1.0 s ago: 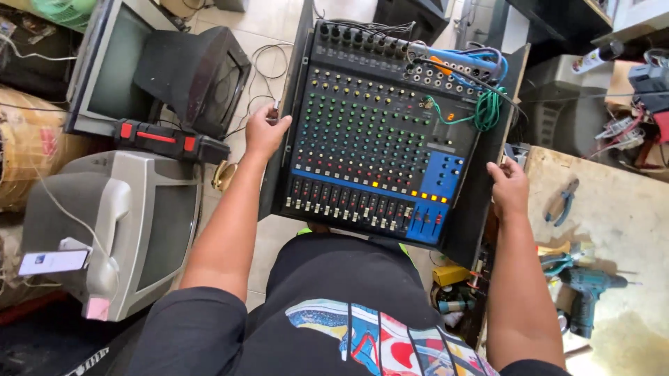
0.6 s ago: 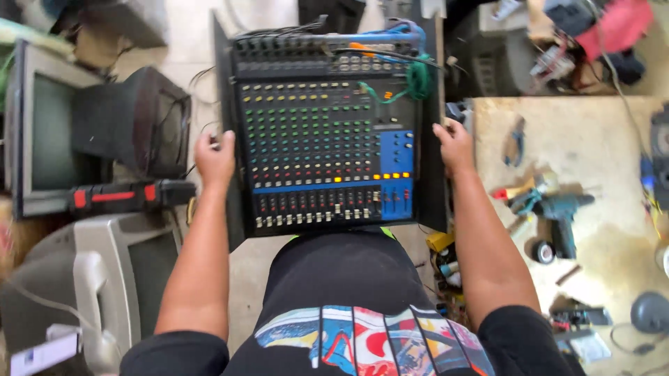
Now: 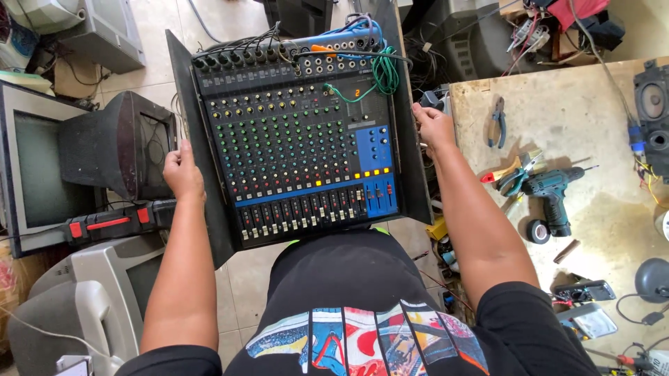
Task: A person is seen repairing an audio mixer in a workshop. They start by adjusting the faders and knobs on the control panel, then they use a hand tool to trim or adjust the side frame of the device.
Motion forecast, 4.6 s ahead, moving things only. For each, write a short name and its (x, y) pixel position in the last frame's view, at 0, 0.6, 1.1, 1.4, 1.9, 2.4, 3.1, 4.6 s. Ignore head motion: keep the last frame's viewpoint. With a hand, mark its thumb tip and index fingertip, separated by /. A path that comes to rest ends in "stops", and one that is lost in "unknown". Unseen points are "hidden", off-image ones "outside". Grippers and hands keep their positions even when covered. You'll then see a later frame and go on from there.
right hand: (415, 102)/(415, 109) (406, 114)/(411, 117) (400, 114)/(420, 100) (404, 113)/(420, 102) (404, 110)/(416, 107) (402, 113)/(416, 106) stops

